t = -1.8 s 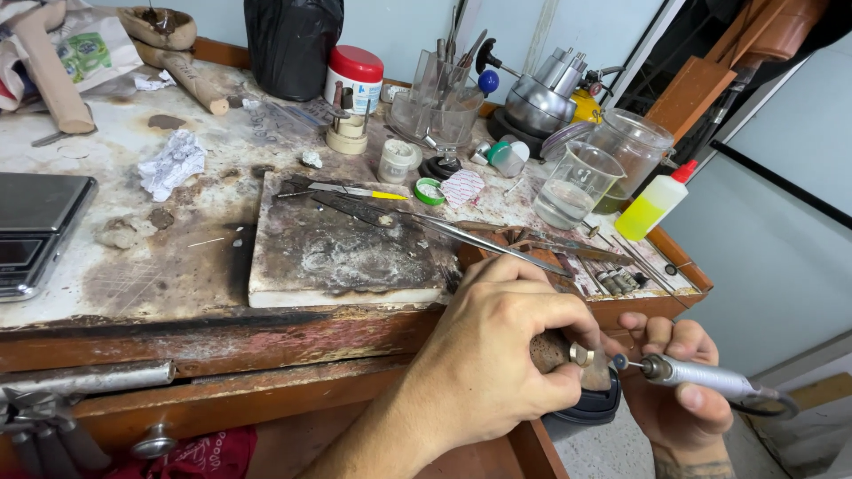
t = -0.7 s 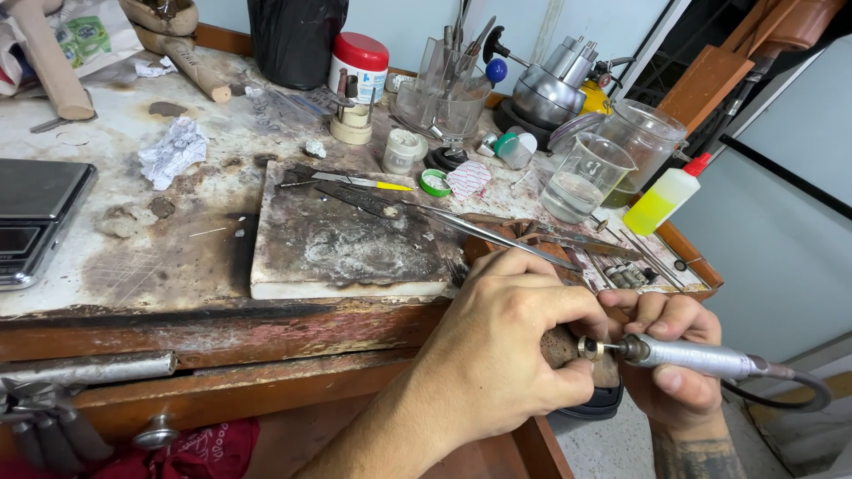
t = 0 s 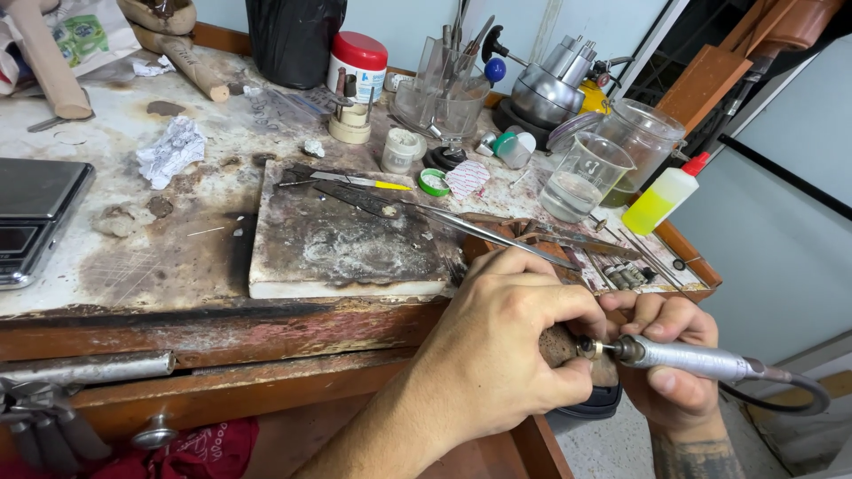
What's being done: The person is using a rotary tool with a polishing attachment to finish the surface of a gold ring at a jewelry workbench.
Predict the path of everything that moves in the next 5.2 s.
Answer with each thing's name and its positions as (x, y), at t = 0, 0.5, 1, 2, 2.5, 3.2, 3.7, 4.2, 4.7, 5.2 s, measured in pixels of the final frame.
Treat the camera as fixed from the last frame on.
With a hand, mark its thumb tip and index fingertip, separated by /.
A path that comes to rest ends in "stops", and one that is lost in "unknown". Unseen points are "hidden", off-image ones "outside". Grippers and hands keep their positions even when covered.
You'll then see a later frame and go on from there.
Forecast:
silver rotary tool handpiece: (688, 357) (689, 356) (690, 362) (703, 366) (690, 354) stops
left hand: (601, 372)/(600, 338) (599, 371)/(600, 337) (593, 367)/(602, 339) (597, 361)/(607, 333) (594, 363)/(597, 334) (593, 360)/(598, 333) (593, 360)/(597, 333) (587, 356)/(595, 334) (586, 359)/(598, 336) (603, 369)/(602, 341)
right hand: (656, 375)/(655, 336) (657, 375)/(656, 339) (659, 379)/(657, 340) (682, 384)/(677, 345) (663, 375)/(659, 337) (658, 374)/(656, 334) (657, 375)/(655, 334) (670, 377)/(667, 340) (661, 376)/(658, 337) (659, 377)/(656, 339)

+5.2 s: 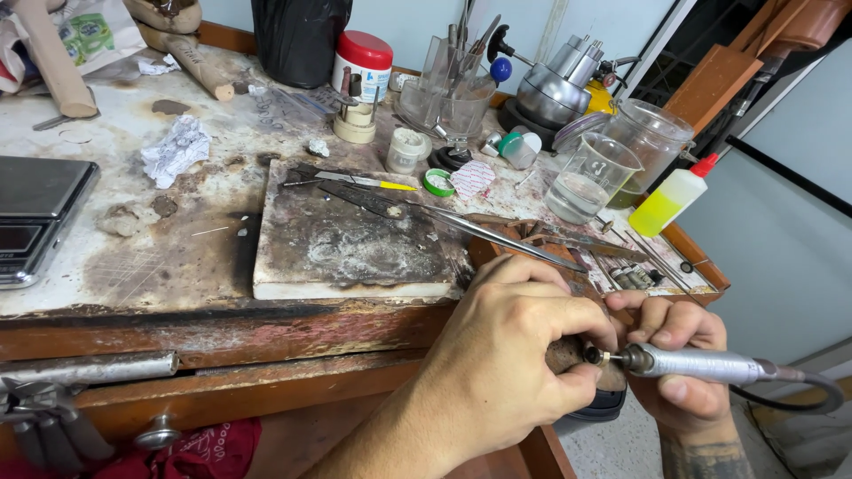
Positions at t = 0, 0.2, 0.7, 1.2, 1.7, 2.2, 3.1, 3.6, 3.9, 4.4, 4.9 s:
silver rotary tool handpiece: (696, 363) (695, 364) (701, 371) (696, 372) (698, 367) (697, 367) (695, 370) (714, 375) (710, 373) (697, 366) (695, 370)
left hand: (609, 375)/(608, 346) (600, 372)/(611, 343) (608, 376)/(608, 354) (597, 373)/(608, 352) (597, 376)/(606, 350) (594, 374)/(606, 348) (597, 377)/(608, 351) (599, 382)/(612, 362) (596, 373)/(609, 352) (590, 375)/(609, 352) (591, 379)/(610, 356)
right hand: (665, 383)/(662, 344) (668, 386)/(665, 346) (672, 393)/(669, 352) (666, 394)/(666, 354) (665, 391)/(664, 351) (666, 390)/(663, 347) (668, 391)/(664, 351) (687, 396)/(682, 354) (682, 393)/(678, 353) (668, 391)/(664, 350) (668, 393)/(663, 353)

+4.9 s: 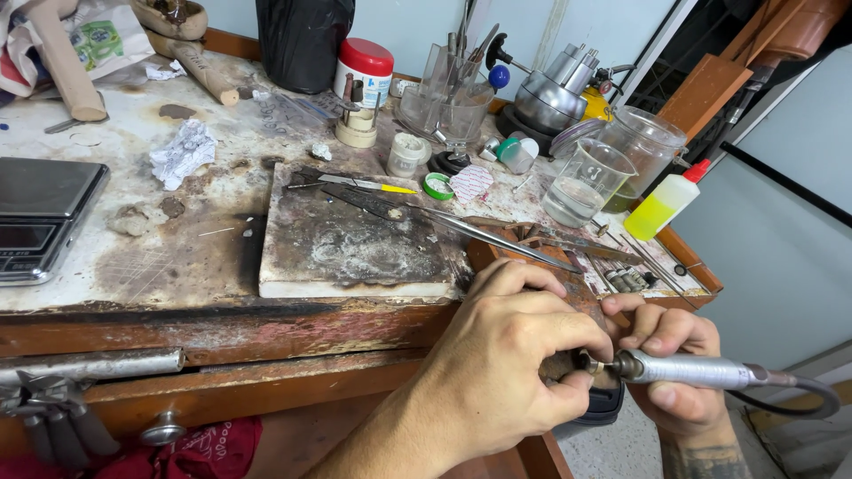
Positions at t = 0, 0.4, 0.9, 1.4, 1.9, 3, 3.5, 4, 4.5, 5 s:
silver rotary tool handpiece: (688, 370) (700, 372) (695, 366) (689, 365) (699, 369) (695, 367) (693, 370) (690, 368) (707, 376) (697, 368)
right hand: (662, 393)/(657, 354) (672, 394)/(668, 355) (665, 387)/(662, 348) (661, 389)/(659, 349) (674, 392)/(669, 352) (669, 389)/(665, 351) (662, 393)/(660, 354) (660, 394)/(658, 355) (680, 395)/(675, 355) (669, 391)/(667, 350)

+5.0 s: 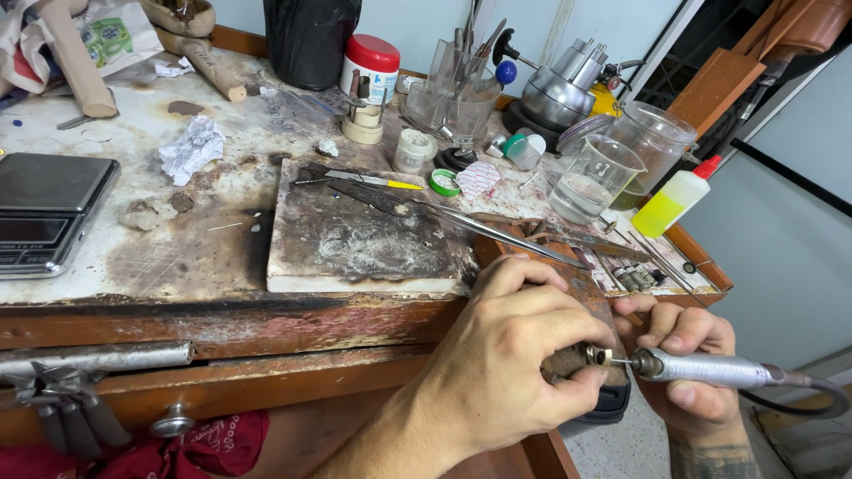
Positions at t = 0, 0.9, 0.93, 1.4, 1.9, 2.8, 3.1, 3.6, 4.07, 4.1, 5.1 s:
silver rotary tool handpiece: (706, 367) (699, 361) (699, 361) (697, 367) (704, 365) (702, 365) (698, 366) (698, 371) (711, 372) (712, 372) (735, 393)
left hand: (605, 368)/(605, 349) (605, 371)/(606, 343) (606, 372)/(606, 343) (596, 368)/(606, 349) (592, 367)/(607, 350) (607, 374)/(607, 352) (603, 374)/(607, 355) (596, 370)/(608, 357) (592, 368)/(611, 357) (594, 369)/(612, 357) (588, 378)/(616, 336)
right hand: (677, 391)/(675, 349) (667, 385)/(667, 344) (669, 384)/(668, 343) (669, 390)/(667, 350) (674, 389)/(668, 351) (672, 388)/(670, 348) (669, 392)/(667, 351) (670, 394)/(665, 355) (684, 393)/(678, 353) (683, 392)/(678, 353) (704, 413)/(698, 372)

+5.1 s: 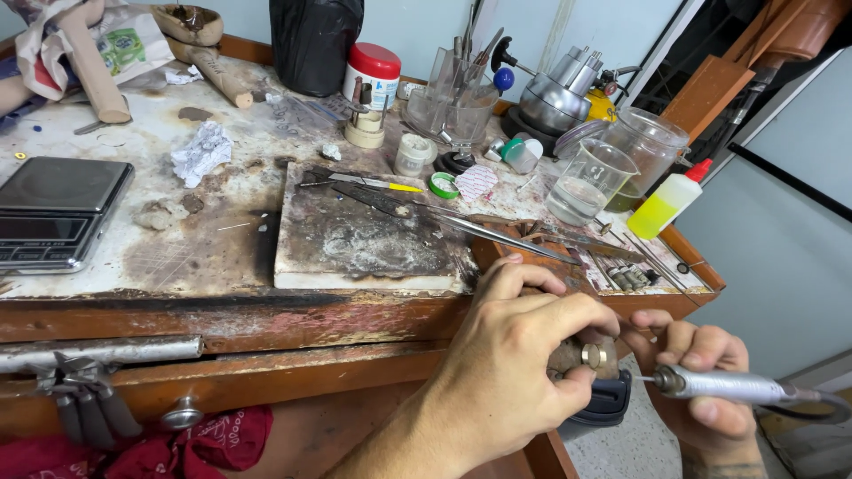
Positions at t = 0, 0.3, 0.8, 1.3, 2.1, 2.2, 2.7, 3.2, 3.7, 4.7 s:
silver rotary tool handpiece: (726, 386) (749, 415) outside outside (832, 434) (824, 413) (717, 367) (696, 379) (692, 379) (704, 379)
gold ring: (594, 355) (599, 358) (476, 459) outside hidden hidden hidden hidden hidden hidden
gold ring: hidden hidden hidden outside (625, 350) (633, 353) (611, 348) (605, 358) (611, 360) (624, 360)
left hand: (583, 370)/(609, 330) (593, 367)/(626, 345) outside outside (623, 354)/(636, 324) (620, 352)/(635, 332) (587, 352)/(627, 323) (613, 356)/(618, 319) (642, 364)/(631, 324) (610, 364)/(646, 334)
right hand: (696, 406)/(690, 367) (727, 436)/(718, 396) outside outside (822, 448)/(799, 409) (830, 425)/(797, 392) (737, 394)/(705, 349) (616, 386)/(688, 363) (605, 386)/(680, 365) (654, 391)/(682, 346)

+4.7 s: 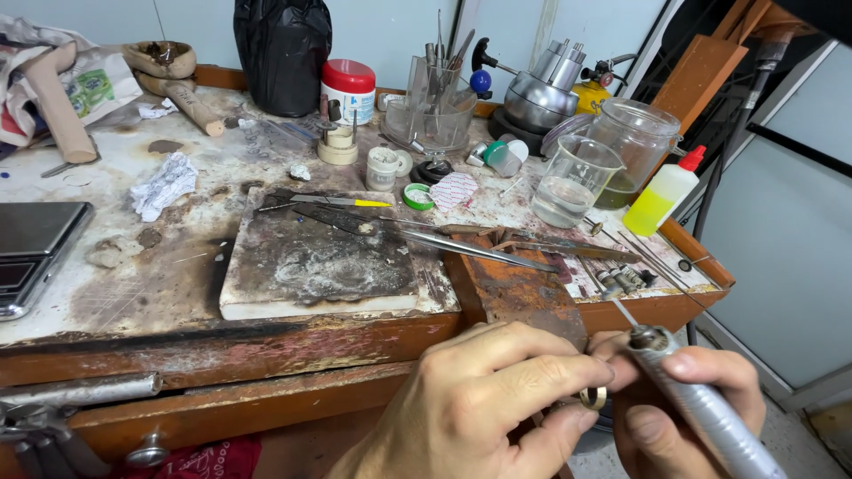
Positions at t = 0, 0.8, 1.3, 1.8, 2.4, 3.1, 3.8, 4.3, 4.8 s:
silver rotary tool handpiece: (699, 406) (714, 405) (711, 391) (704, 385) (693, 387) (698, 384) (693, 382) (697, 385) (689, 380)
gold ring: (594, 394) (564, 374) stops
left hand: (582, 396)/(615, 364) (564, 383)/(574, 365) (571, 394)/(575, 372) (568, 391)/(571, 374) (565, 390)/(573, 369) (564, 390)/(573, 369) (562, 389)/(575, 366) (564, 396)/(573, 369) (566, 398)/(567, 370)
right hand: (644, 420)/(673, 368) (671, 423)/(678, 385) (671, 410)/(668, 373) (662, 402)/(660, 368) (657, 408)/(656, 371) (655, 405)/(654, 369) (656, 401)/(653, 369) (660, 404)/(659, 371) (649, 401)/(650, 366)

